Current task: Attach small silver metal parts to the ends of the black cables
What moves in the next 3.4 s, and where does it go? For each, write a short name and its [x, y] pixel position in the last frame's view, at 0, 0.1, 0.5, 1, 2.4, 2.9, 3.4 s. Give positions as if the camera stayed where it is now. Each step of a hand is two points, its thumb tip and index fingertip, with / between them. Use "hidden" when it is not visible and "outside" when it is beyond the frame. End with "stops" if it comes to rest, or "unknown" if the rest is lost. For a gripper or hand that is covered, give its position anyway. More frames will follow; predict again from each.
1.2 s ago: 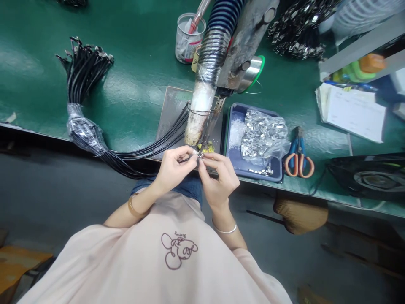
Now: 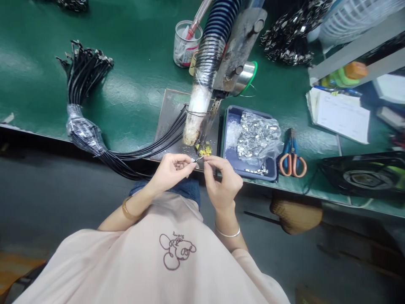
small silver metal part: [202, 158] [202, 159] [201, 174] [201, 176] hidden hidden hidden
small silver metal part: hidden hidden hidden [243, 154] [228, 166] [199, 156] [199, 155]
left hand: [201, 166]/[191, 173] [202, 167]/[193, 173] [198, 178]/[196, 181] [202, 184]/[201, 178] [199, 167]/[195, 166] [198, 159]/[196, 160] [196, 157]/[196, 158]
right hand: [205, 164]/[202, 165] [205, 164]/[201, 166] [209, 166]/[211, 170] [231, 152]/[232, 155] [221, 164]/[221, 166] [201, 163]/[198, 165] [201, 161]/[197, 163]

